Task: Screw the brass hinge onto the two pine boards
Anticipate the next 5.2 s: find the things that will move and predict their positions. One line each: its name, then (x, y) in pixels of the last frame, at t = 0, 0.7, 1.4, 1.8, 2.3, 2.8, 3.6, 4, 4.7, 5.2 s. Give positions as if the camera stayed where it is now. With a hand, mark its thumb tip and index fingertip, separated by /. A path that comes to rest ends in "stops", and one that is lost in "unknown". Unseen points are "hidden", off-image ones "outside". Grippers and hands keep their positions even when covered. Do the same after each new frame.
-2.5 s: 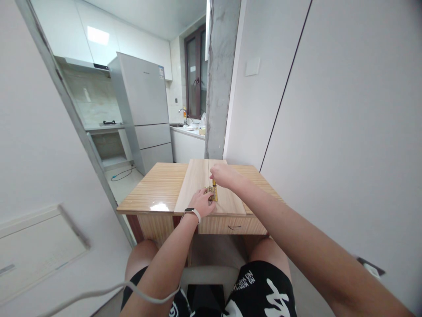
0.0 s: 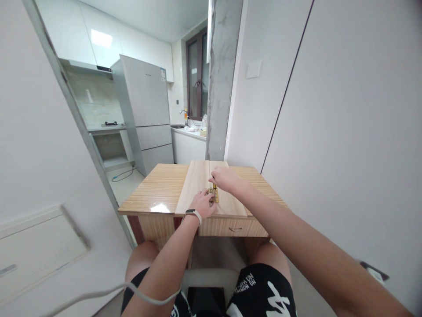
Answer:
right hand: (209, 180)/(215, 180) (215, 180)/(214, 180) (215, 179)/(213, 180) (215, 178)/(213, 179) (213, 179)/(217, 180) (218, 179)/(215, 182) (212, 179)/(217, 179) (218, 179)/(216, 180) (211, 179)/(217, 179) (213, 179)/(217, 179)

